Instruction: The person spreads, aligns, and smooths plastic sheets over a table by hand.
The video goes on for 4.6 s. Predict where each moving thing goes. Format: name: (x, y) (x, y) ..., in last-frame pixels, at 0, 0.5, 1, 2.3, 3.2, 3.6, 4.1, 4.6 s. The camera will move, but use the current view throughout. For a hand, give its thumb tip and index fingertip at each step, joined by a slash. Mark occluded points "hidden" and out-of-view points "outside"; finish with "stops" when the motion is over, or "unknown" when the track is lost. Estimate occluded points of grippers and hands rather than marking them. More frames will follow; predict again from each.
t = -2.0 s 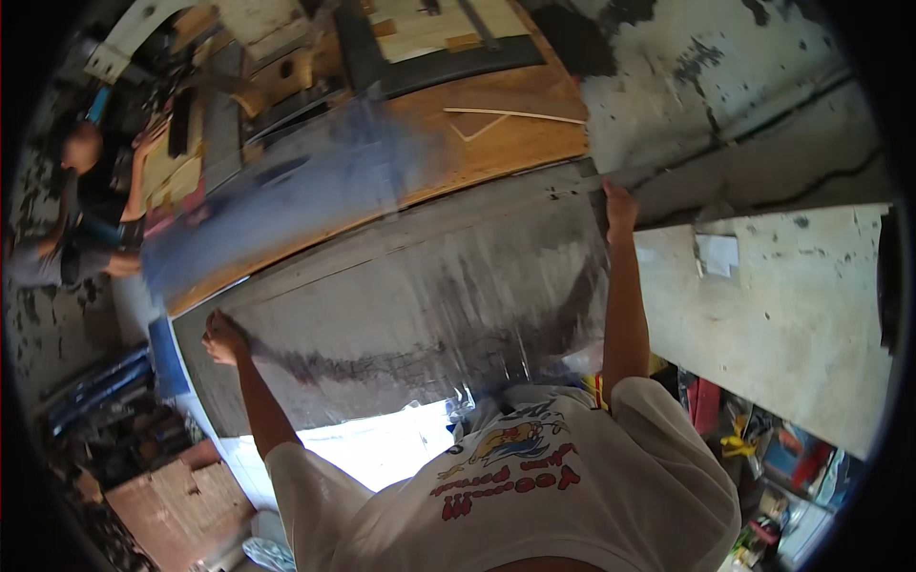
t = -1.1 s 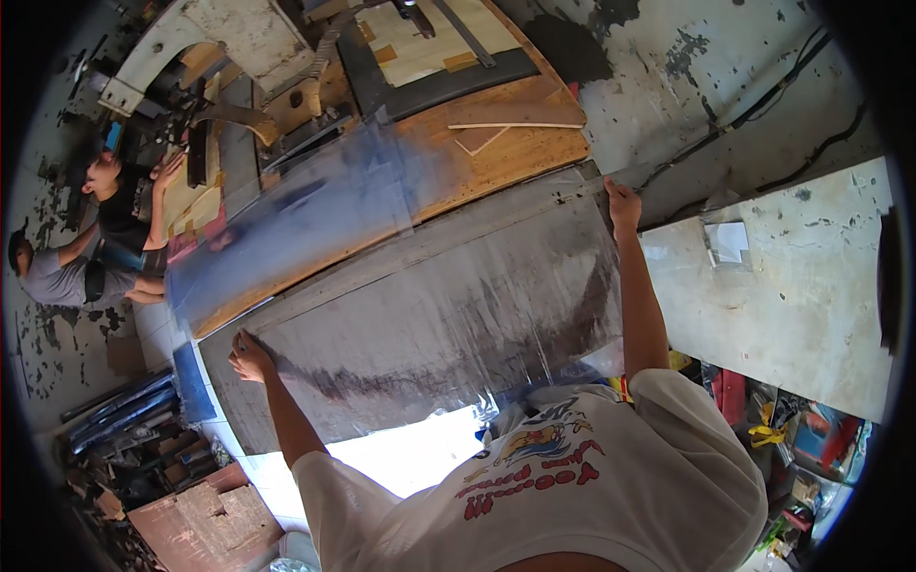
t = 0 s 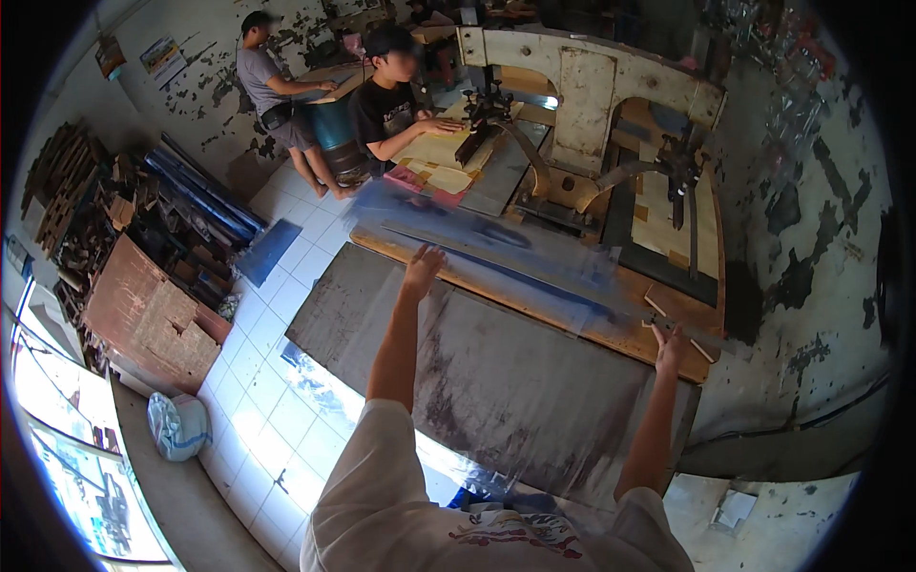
clear plastic sheets: (508, 393) (487, 395) (483, 397) (492, 455) (371, 358) (390, 360) (397, 366) (396, 369)
left hand: (428, 250)/(424, 244) (377, 355)/(354, 342) (368, 329)/(366, 319) (540, 418)/(543, 399) (520, 430)/(531, 408) (530, 427)/(537, 403) (526, 444)/(534, 414) (520, 449)/(525, 417)
right hand: (684, 322)/(684, 322) (673, 389)/(684, 387) (669, 448)/(676, 451) outside (538, 373)/(544, 367) (548, 386)/(553, 391) stops

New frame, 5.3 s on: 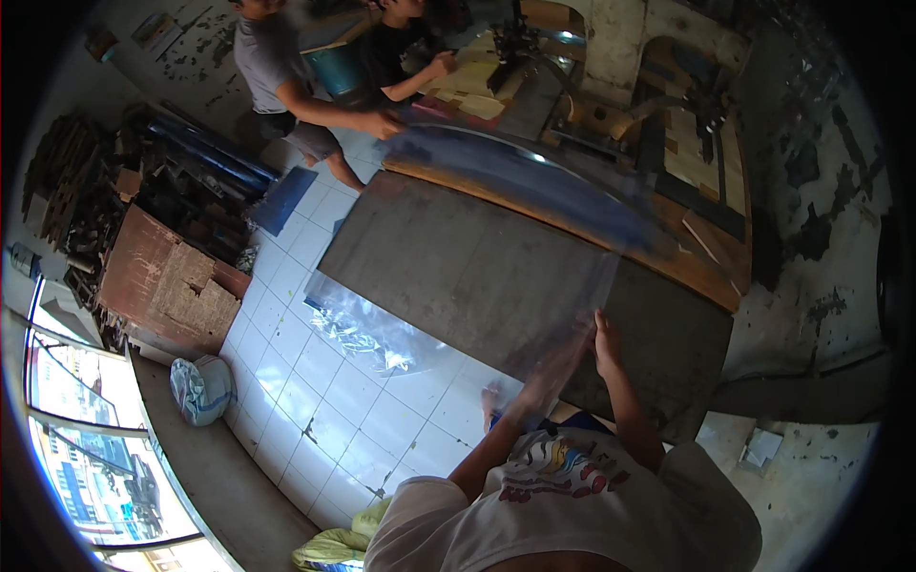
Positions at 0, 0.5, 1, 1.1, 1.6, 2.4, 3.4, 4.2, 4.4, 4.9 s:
clear plastic sheets: (465, 283) (467, 287) (462, 286) (460, 282) (486, 300) (566, 340) (569, 338) (559, 337) (563, 334) (549, 332)
left hand: (559, 361)/(575, 339) (563, 349)/(588, 339) (575, 355)/(588, 340) (580, 349)/(593, 329) (527, 387)/(550, 380) (418, 266)/(414, 271) (408, 265)/(404, 264) (392, 266)/(387, 265) (392, 266)/(388, 265) (370, 261)/(377, 262)
right hand: (601, 311)/(589, 315) (611, 303)/(603, 314) (605, 297)/(603, 315) (605, 297)/(604, 316) (659, 320)/(658, 329) (721, 375)/(722, 376) (707, 381)/(711, 388) (707, 378)/(705, 390) (704, 380)/(703, 395) (682, 383)/(692, 388)

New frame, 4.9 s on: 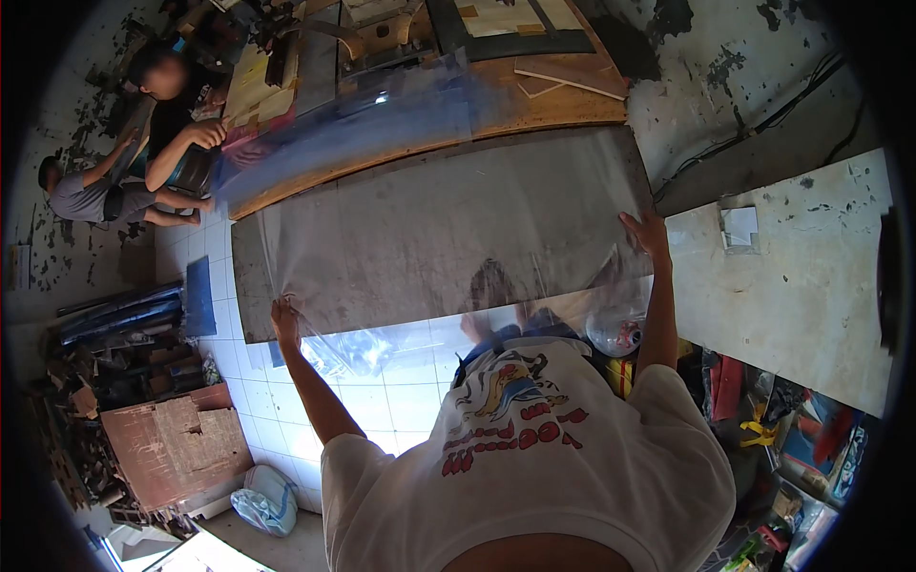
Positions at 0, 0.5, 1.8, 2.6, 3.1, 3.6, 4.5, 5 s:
clear plastic sheets: (461, 250) (473, 244) (440, 252) (420, 265) (422, 266) (468, 262) (414, 270) (468, 245)
left hand: (282, 298)/(288, 294) (315, 282)/(320, 283) (342, 347)/(337, 338) (321, 354)/(328, 347) (326, 351)/(325, 341) (262, 355)/(251, 351) (253, 322)/(250, 322) (312, 276)/(304, 277)
right hand: (621, 216)/(636, 215) (652, 202)/(666, 206) (358, 179)/(358, 168) (326, 200)/(314, 199) (368, 191)/(361, 180) (631, 162)/(649, 155) (670, 192)/(681, 190) (665, 181)/(665, 172)

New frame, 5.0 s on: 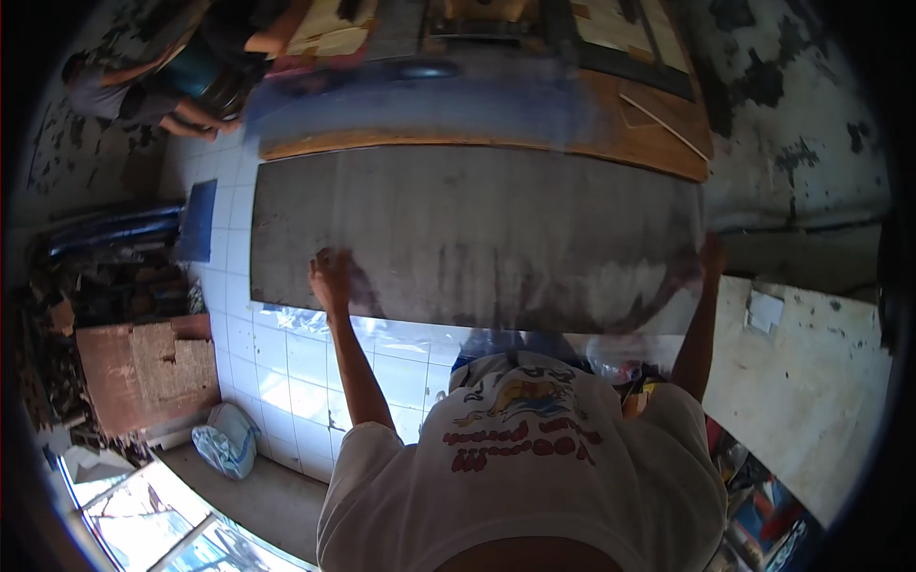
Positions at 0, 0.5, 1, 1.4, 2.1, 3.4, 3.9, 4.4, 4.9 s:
clear plastic sheets: (515, 257) (542, 256) (561, 258) (555, 262) (540, 271) (517, 249) (506, 246) (512, 252) (513, 252)
left hand: (338, 253)/(329, 251) (325, 257)/(322, 256) (326, 257)/(310, 254) (323, 259)/(307, 257) (325, 256)/(317, 256) (364, 228)/(337, 217) (345, 268)/(325, 255) (355, 264)/(327, 257) (420, 248)/(391, 230)
right hand: (705, 240)/(707, 230) (696, 246)/(704, 244) (685, 304)/(697, 298) (686, 311)/(680, 320) (697, 303)/(691, 303) (688, 252)/(693, 261) (691, 251)/(694, 270) stops

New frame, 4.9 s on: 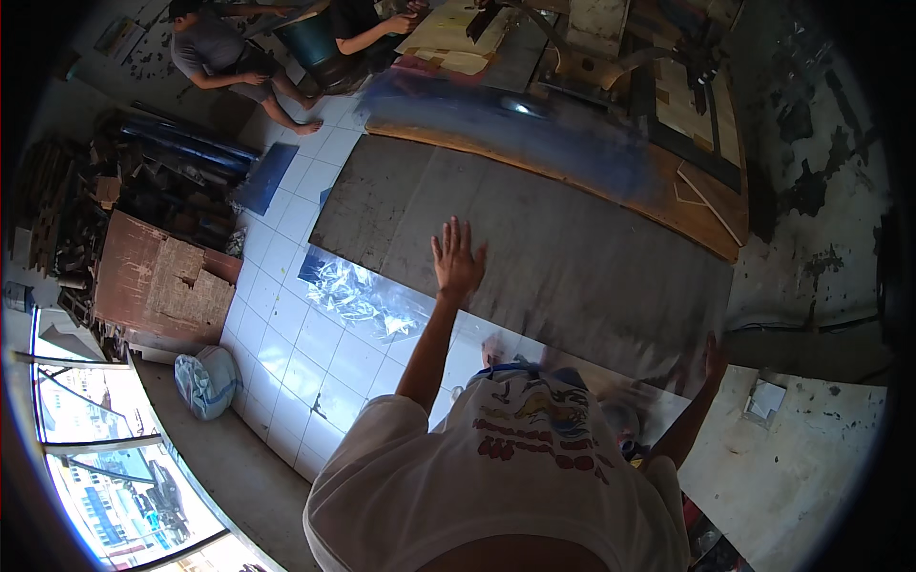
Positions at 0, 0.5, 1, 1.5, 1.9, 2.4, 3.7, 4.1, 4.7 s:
clear plastic sheets: (558, 279) (559, 281) (576, 289) (572, 288) (583, 291) (562, 286) (675, 313) (516, 113) (437, 245)
left hand: (482, 245)/(463, 221) (414, 232)/(397, 216) (394, 218)/(389, 222) (399, 217)/(401, 228) (426, 222)/(423, 234) (408, 217)/(410, 228) (522, 271)/(531, 251) (591, 305)/(597, 279) (578, 306)/(591, 289)
right hand: (711, 331)/(707, 355) (718, 331)/(707, 346) (719, 335)/(710, 343) (704, 354)/(703, 363) (704, 362)/(701, 367) (706, 353)/(700, 365) unknown

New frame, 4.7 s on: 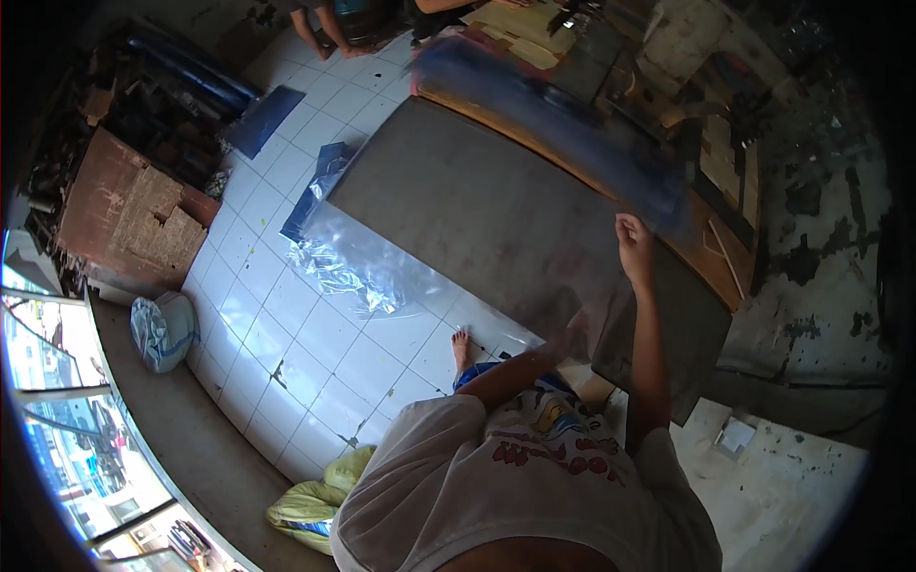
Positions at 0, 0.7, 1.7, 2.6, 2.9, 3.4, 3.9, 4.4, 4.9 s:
clear plastic sheets: (479, 236) (508, 250) (560, 281) (602, 306) (591, 305) (594, 307) (595, 309) (598, 306) (603, 316)
left hand: (610, 326)/(624, 312) (591, 314)/(605, 307) (471, 325)/(462, 301) (472, 225)/(451, 211) (469, 226)/(460, 208) (454, 236)/(445, 229) (450, 245)/(449, 223) (437, 244)/(436, 237) (439, 240)/(424, 235)
right hand: (618, 219)/(616, 216) (619, 285)/(617, 301) (706, 342)/(707, 344) (713, 361)/(715, 367) (710, 360)/(711, 366) (710, 362)/(707, 369) (711, 361)/(708, 365) (711, 357)/(706, 362) (705, 381)/(696, 388)

